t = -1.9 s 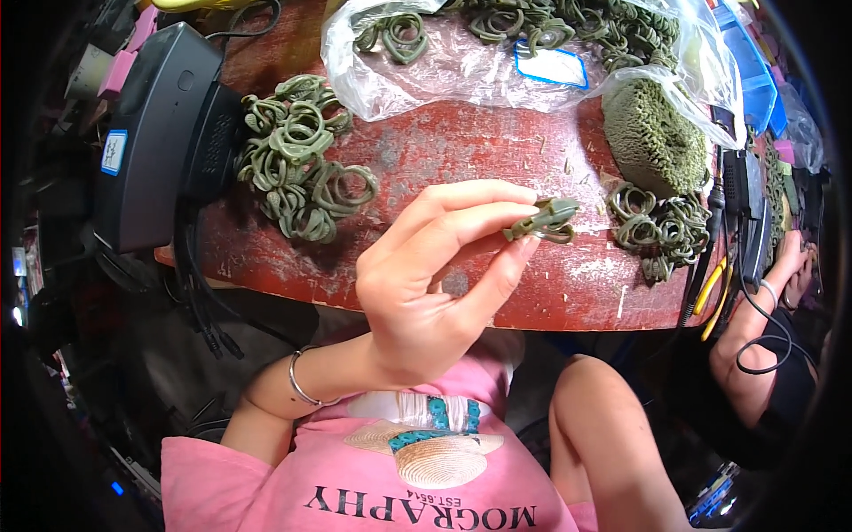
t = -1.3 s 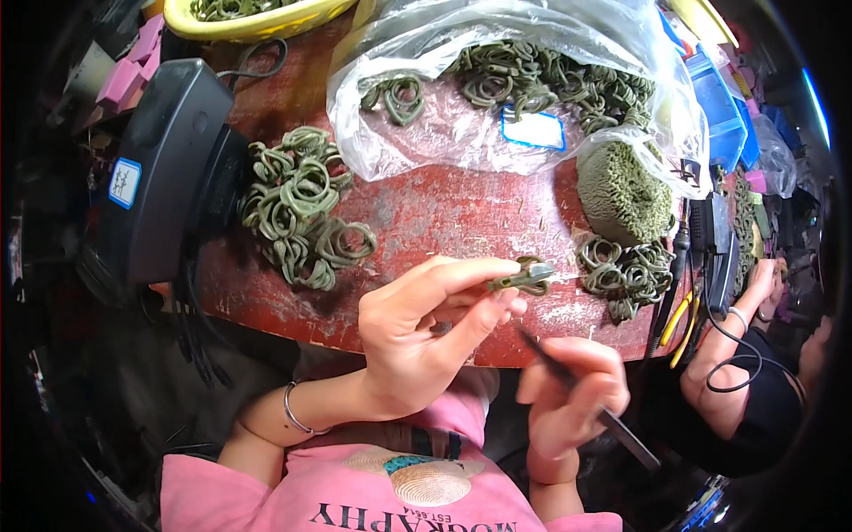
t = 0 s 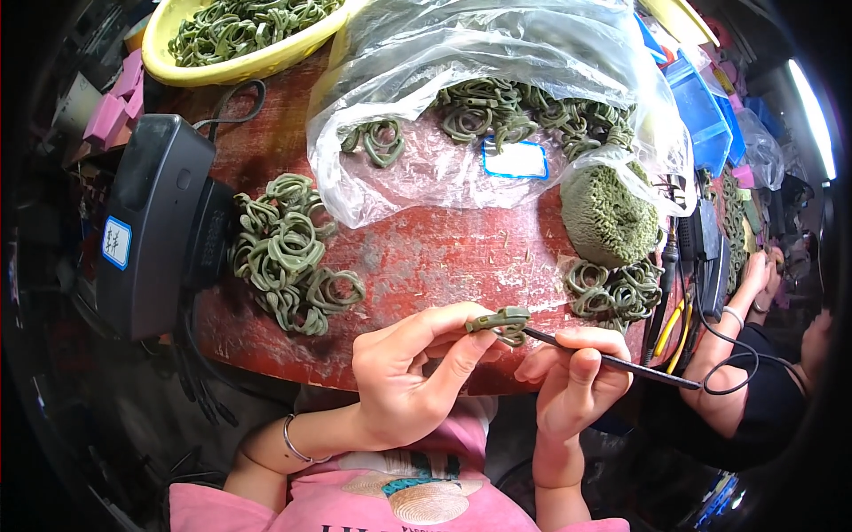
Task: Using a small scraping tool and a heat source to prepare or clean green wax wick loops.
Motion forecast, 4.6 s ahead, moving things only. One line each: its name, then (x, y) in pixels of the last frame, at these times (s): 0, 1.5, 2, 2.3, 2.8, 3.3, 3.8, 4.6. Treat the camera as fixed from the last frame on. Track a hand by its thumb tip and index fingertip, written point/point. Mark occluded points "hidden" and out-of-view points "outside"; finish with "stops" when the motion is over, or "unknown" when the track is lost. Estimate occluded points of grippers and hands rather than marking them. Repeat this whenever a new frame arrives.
green wax ring: (503, 323) (503, 330) (528, 358) (524, 346) (513, 332) (510, 336) (507, 347) (509, 374)
flat metal scraping knife: (611, 359) (602, 361) (597, 334) (651, 344) (584, 392) (552, 386) (554, 391) (557, 383)
left hand: (483, 336)/(484, 310) (481, 337)/(484, 308) (505, 359)/(514, 346) (502, 350)/(511, 336) (491, 338)/(501, 314) (492, 344)/(495, 324) (489, 357)/(496, 337) (516, 410)/(506, 363)
right hand: (587, 351)/(561, 336) (586, 360)/(549, 342) (581, 320)/(542, 318) (671, 341)/(624, 322) (563, 368)/(566, 341) (501, 367)/(536, 343) (507, 367)/(542, 345) (523, 359)/(541, 338)

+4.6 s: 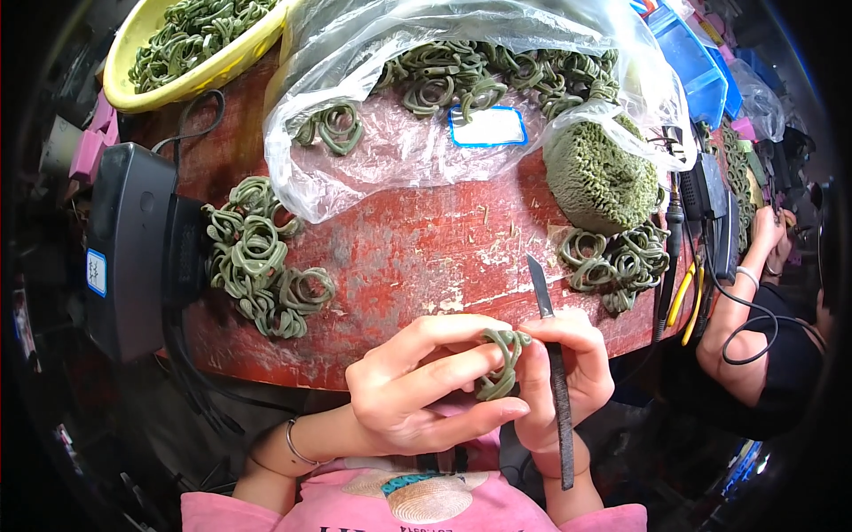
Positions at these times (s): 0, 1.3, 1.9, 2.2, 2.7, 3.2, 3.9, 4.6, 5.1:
green wax ring: (501, 363) (511, 340) (405, 318) hidden hidden hidden hidden hidden hidden
flat metal scraping knife: (556, 370) (555, 361) (561, 372) (555, 369) (484, 249) (381, 155) (492, 196) (362, 167) (461, 180)
handful of green wax rings: hidden hidden hidden hidden hidden hidden (435, 132) (440, 156) (442, 171)
left hand: (512, 403)/(495, 353) (505, 359)/(511, 331) (431, 366)/(389, 342) (248, 264)/(225, 245) (233, 330)/(198, 244) (249, 336)/(251, 269) (352, 359)/(364, 342) (392, 397)/(408, 373) (405, 353)/(417, 337)
right hand: (518, 345)/(533, 321) (513, 345)/(534, 325) (548, 327)/(542, 321) (534, 326)/(536, 315) (433, 179)/(432, 171) (353, 121)/(363, 46) (488, 169)/(460, 154) (346, 138)/(312, 126) (447, 156)/(428, 144)

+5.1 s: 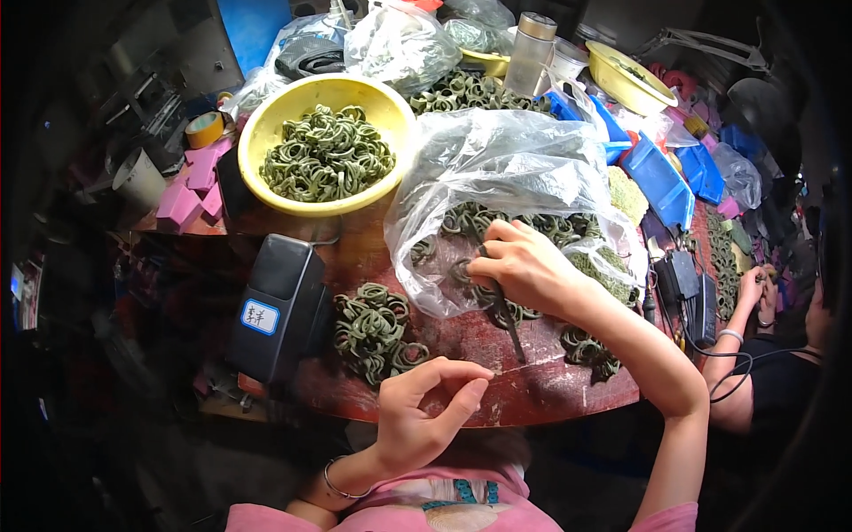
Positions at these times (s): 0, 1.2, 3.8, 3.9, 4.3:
handful of green wax rings: (490, 290) (511, 287) stops
left hand: (475, 384)/(481, 376) (498, 410)/(501, 401) (417, 465)/(392, 391) (414, 483)/(384, 400) (398, 478)/(383, 384)
right hand: (492, 280)/(482, 273) (646, 341)/(640, 317) unknown

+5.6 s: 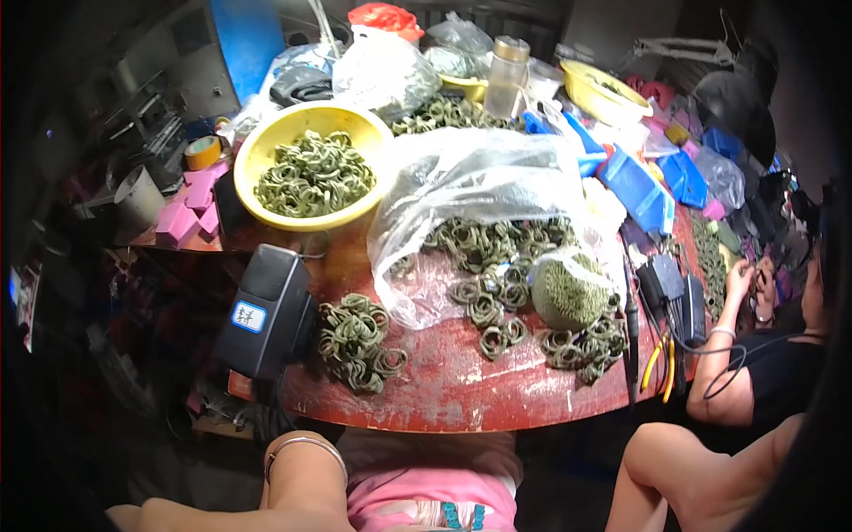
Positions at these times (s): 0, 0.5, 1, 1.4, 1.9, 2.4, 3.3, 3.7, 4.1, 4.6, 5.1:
flat metal scraping knife: hidden hidden hidden hidden (528, 381) (520, 389) (533, 399) (541, 399) stops
green wax ring: (494, 342) (494, 342) (494, 342) (494, 342) (494, 342) (498, 350) (492, 373) (493, 376) (495, 379) (488, 373) (484, 369)
left hand: (419, 379)/(444, 368) (508, 419)/(547, 431) unknown
right hand: (707, 400)/(709, 386) (689, 377)/(690, 365) (678, 376)/(681, 363) (700, 395)/(707, 382) (508, 352)/(504, 343) (494, 368)/(504, 357) (492, 397)/(497, 379) (502, 394)/(505, 384) (497, 399)/(504, 385) (495, 400)/(498, 383) (526, 397)/(523, 371)

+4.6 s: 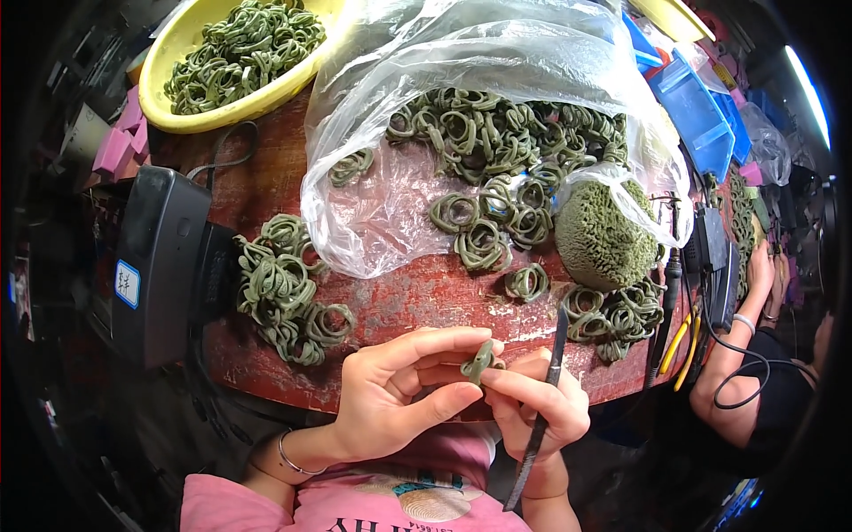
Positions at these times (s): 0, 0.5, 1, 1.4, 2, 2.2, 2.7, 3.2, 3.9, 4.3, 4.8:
flat metal scraping knife: (543, 412) (553, 416) (557, 419) (566, 413) (571, 417) (580, 412) (551, 442) (594, 428) (571, 437) (584, 426) (589, 408)
left hand: (473, 392)/(474, 328) (474, 399)/(475, 328) (475, 398)/(471, 329) (476, 398)/(471, 329) (478, 400)/(472, 333) (480, 402)/(476, 336) (478, 407)/(482, 344) stops
right hand: (485, 386)/(493, 372) (531, 400)/(532, 354) (505, 399)/(510, 373) (510, 403)/(514, 372) (503, 402)/(516, 378) (513, 389)/(521, 374) (493, 413)/(505, 388) (510, 427)/(528, 390) (505, 424)/(525, 389) (517, 417)/(525, 388) (532, 412)/(531, 378)

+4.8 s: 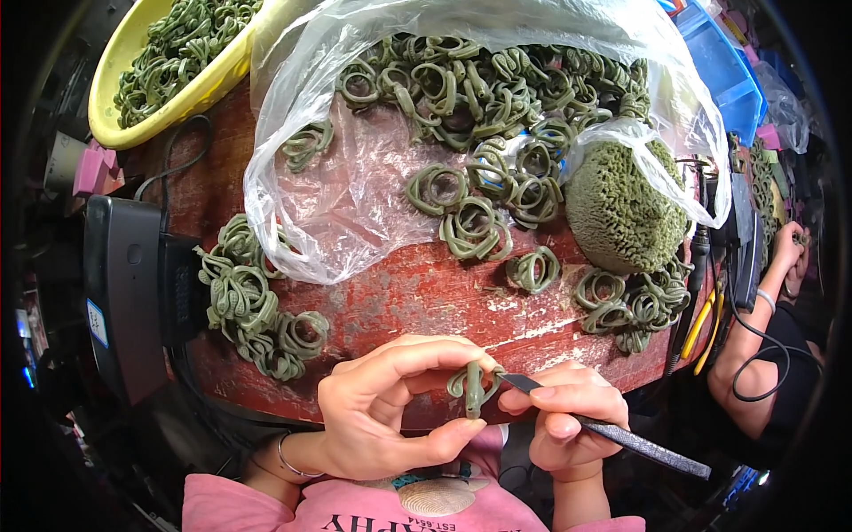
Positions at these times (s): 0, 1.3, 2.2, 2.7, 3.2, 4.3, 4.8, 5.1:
flat metal scraping knife: (602, 428) (592, 441) (592, 449) (601, 441) (601, 431) (691, 315) (715, 363) (615, 450)
black corded soldering iron: (699, 253) (699, 253) (699, 253) (699, 253) (699, 253) (693, 247) (734, 289) (612, 394)
left hand: (475, 426)/(472, 348) (480, 424)/(471, 346) (481, 422)/(472, 345) (478, 415)/(477, 350) (465, 409)/(476, 372) (472, 416)/(462, 353) (478, 421)/(469, 369) (480, 420)/(469, 358)
right hand: (536, 433)/(538, 389) (518, 426)/(541, 388) (516, 430)/(539, 393) (527, 430)/(544, 394) (533, 424)/(543, 391) (694, 254)/(704, 239) (736, 297)/(737, 282) (594, 416)/(623, 394)

